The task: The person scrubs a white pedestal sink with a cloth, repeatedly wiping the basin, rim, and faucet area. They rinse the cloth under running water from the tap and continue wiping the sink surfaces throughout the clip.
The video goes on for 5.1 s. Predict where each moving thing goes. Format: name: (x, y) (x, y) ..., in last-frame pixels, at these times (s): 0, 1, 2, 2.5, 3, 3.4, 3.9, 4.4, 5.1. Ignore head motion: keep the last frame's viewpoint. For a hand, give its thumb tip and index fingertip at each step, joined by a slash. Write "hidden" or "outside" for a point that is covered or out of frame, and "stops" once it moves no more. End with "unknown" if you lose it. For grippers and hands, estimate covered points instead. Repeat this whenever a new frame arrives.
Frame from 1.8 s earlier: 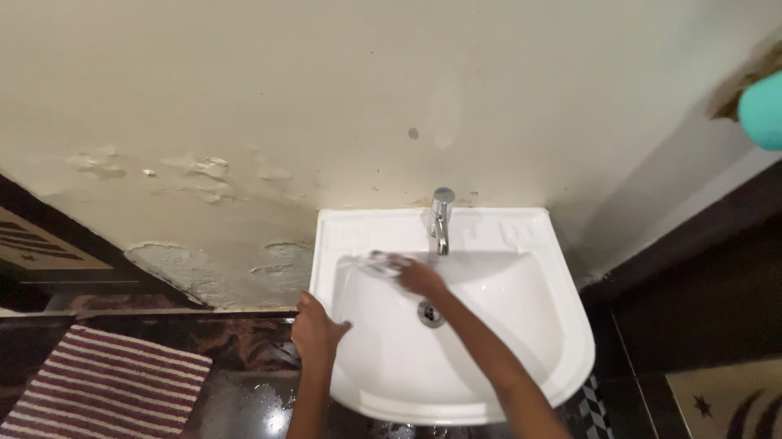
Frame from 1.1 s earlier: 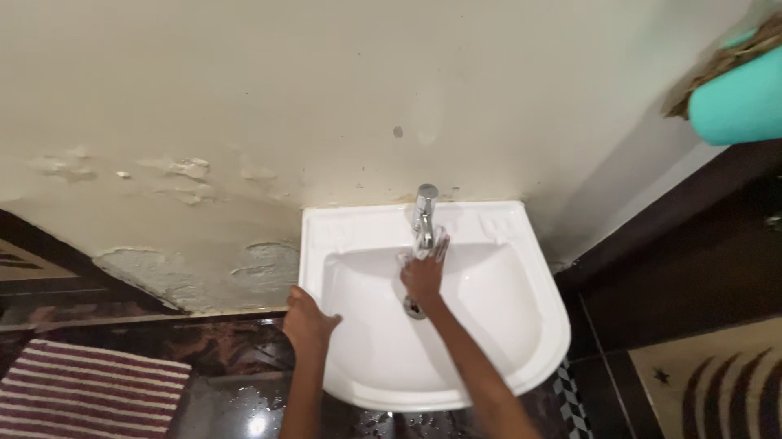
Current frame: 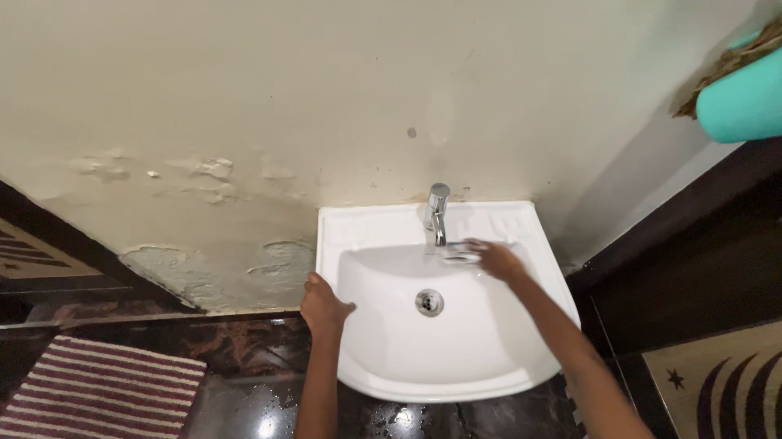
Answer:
white and blue patterned cloth: (459, 252) (420, 350) (403, 357) (342, 278) (371, 285) (394, 338) (400, 318) (395, 290) (466, 298)
left hand: (355, 306)/(314, 281) (339, 317)/(307, 304) (326, 313)/(309, 300) (320, 310)/(308, 295) (324, 309)/(310, 292) (347, 313)/(306, 291) (346, 311)/(312, 294) (348, 305)/(315, 288) (346, 302)/(308, 279)
right hand: (476, 261)/(460, 256) (435, 363)/(419, 353) (411, 368)/(413, 369) (349, 287)/(342, 277) (379, 299)/(367, 292) (418, 344)/(400, 349) (424, 329)/(408, 331) (412, 301)/(404, 293) (488, 318)/(482, 312)

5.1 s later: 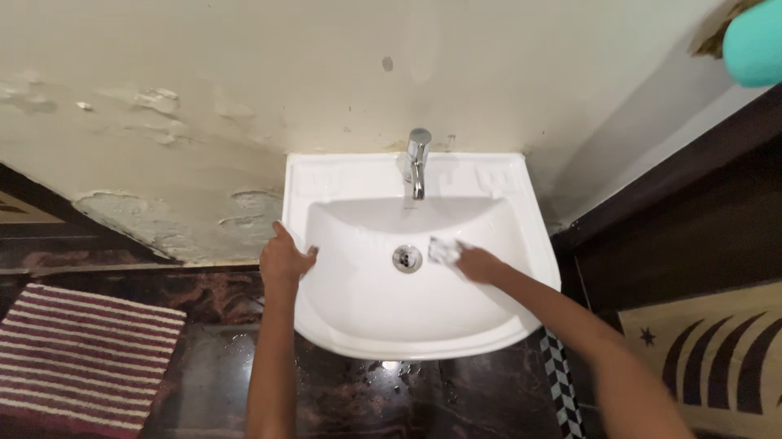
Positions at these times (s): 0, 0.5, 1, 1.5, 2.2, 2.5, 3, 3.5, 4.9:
white and blue patterned cloth: (445, 251) (396, 297) (363, 320) (473, 221) (498, 225) (491, 232) (373, 319) (526, 241) (530, 188)
left hand: (316, 252)/(274, 228) (320, 253)/(272, 231) (322, 262)/(276, 243) (325, 256)/(278, 236) (323, 254)/(274, 231) (323, 255)/(276, 231) (318, 293)/(286, 266) (371, 307)/(368, 298) (330, 252)/(284, 240)
right hand: (466, 271)/(460, 265) (414, 310)/(398, 306) (385, 323)/(381, 319) (483, 234)/(487, 230) (508, 231)/(508, 223) (501, 253)/(505, 245) (378, 324)/(378, 312) (530, 263)/(512, 243) (511, 189)/(526, 192)

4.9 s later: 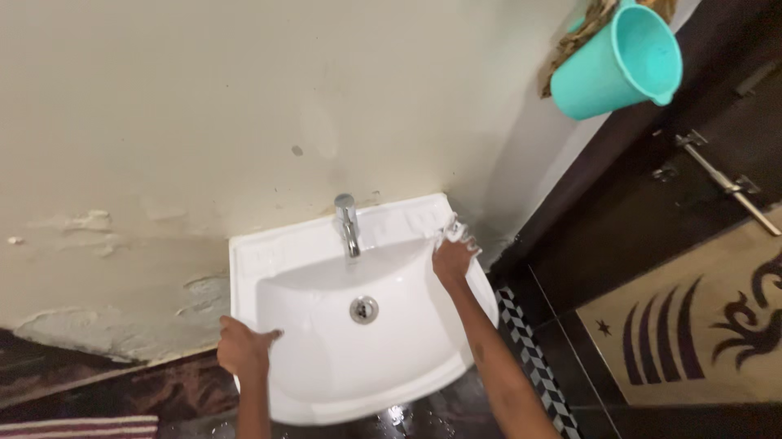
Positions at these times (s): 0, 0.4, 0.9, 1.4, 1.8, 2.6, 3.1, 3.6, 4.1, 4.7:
white and blue patterned cloth: (457, 234) (411, 221) (400, 218) (436, 209) (401, 231) (457, 250) (445, 231) (480, 310) (440, 366) (486, 308)
left hand: (282, 333)/(234, 331) (282, 328)/(233, 326) (282, 322)/(233, 319) (277, 317)/(230, 317) (274, 324)/(220, 318) (279, 359)/(226, 358) (276, 362)/(222, 365) (278, 371)/(219, 380) (308, 378)/(246, 400) (298, 379)/(244, 386)
right hand: (441, 238)/(456, 237) (390, 229)/(400, 231) (373, 220)/(387, 231) (411, 216)/(421, 230) (391, 241)/(394, 225) (453, 268)/(461, 257) (443, 249)/(447, 243) (471, 332)/(474, 324) (408, 380)/(416, 384) (467, 321)/(480, 314)

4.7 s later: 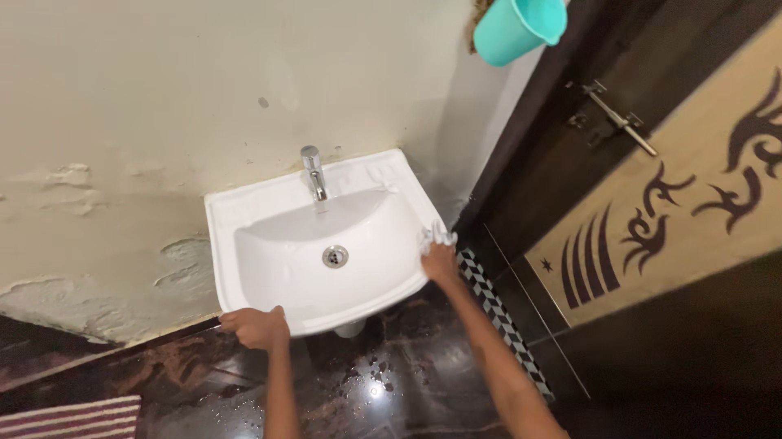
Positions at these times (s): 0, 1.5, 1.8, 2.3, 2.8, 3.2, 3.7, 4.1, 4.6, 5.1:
white and blue patterned cloth: (436, 238) (382, 288) (419, 252) (393, 204) (350, 297) (348, 302) (385, 284) (287, 315) (401, 220) (387, 274)
left hand: (274, 311)/(224, 318) (262, 292)/(214, 288) (261, 289)/(212, 288) (254, 288)/(202, 287) (258, 304)/(208, 303) (259, 303)/(206, 304) (255, 304)/(206, 307) (251, 303)/(207, 305) (260, 300)/(214, 298) (256, 298)/(212, 299)
right hand: (421, 250)/(431, 244) (373, 303)/(370, 300) (420, 262)/(425, 260) (404, 226)/(407, 221) (341, 304)/(355, 294) (348, 310)/(349, 301) (384, 289)/(396, 287) (285, 322)/(299, 314) (396, 234)/(401, 228) (396, 278)/(399, 270)

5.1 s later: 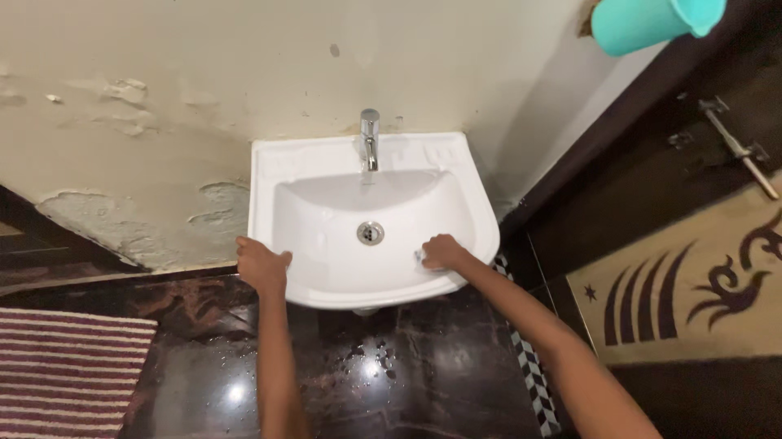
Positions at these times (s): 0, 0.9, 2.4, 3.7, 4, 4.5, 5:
white and blue patterned cloth: (420, 257) (444, 195) (419, 224) (394, 251) (365, 275) (346, 230) (337, 278)
left hand: (290, 254)/(248, 246) (287, 251)/(245, 241) (290, 244)/(251, 232) (286, 240)/(242, 222) (285, 237)/(243, 221) (284, 235)/(246, 219) (285, 235)/(251, 218)
right hand: (429, 264)/(433, 255) (450, 219)/(456, 218) (421, 246)/(422, 244) (403, 262)/(402, 256) (378, 285)/(375, 274) (348, 249)/(346, 245) (359, 287)/(344, 287)

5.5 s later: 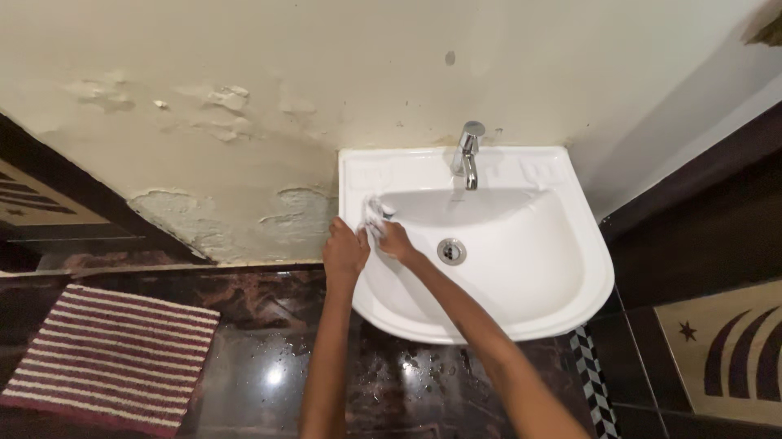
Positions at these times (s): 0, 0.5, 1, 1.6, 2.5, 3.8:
white and blue patterned cloth: (376, 216) (435, 310) (379, 206) (505, 194) (522, 203) (372, 192)
left hand: (363, 228)/(342, 226) (352, 245)/(332, 229) (368, 248)/(331, 239) (366, 252)/(327, 235) stops
right hand: (379, 233)/(376, 224) (449, 315)/(423, 315) (371, 230)/(367, 205) (479, 188)/(487, 188) (493, 196)/(500, 199) (378, 207)/(380, 204)

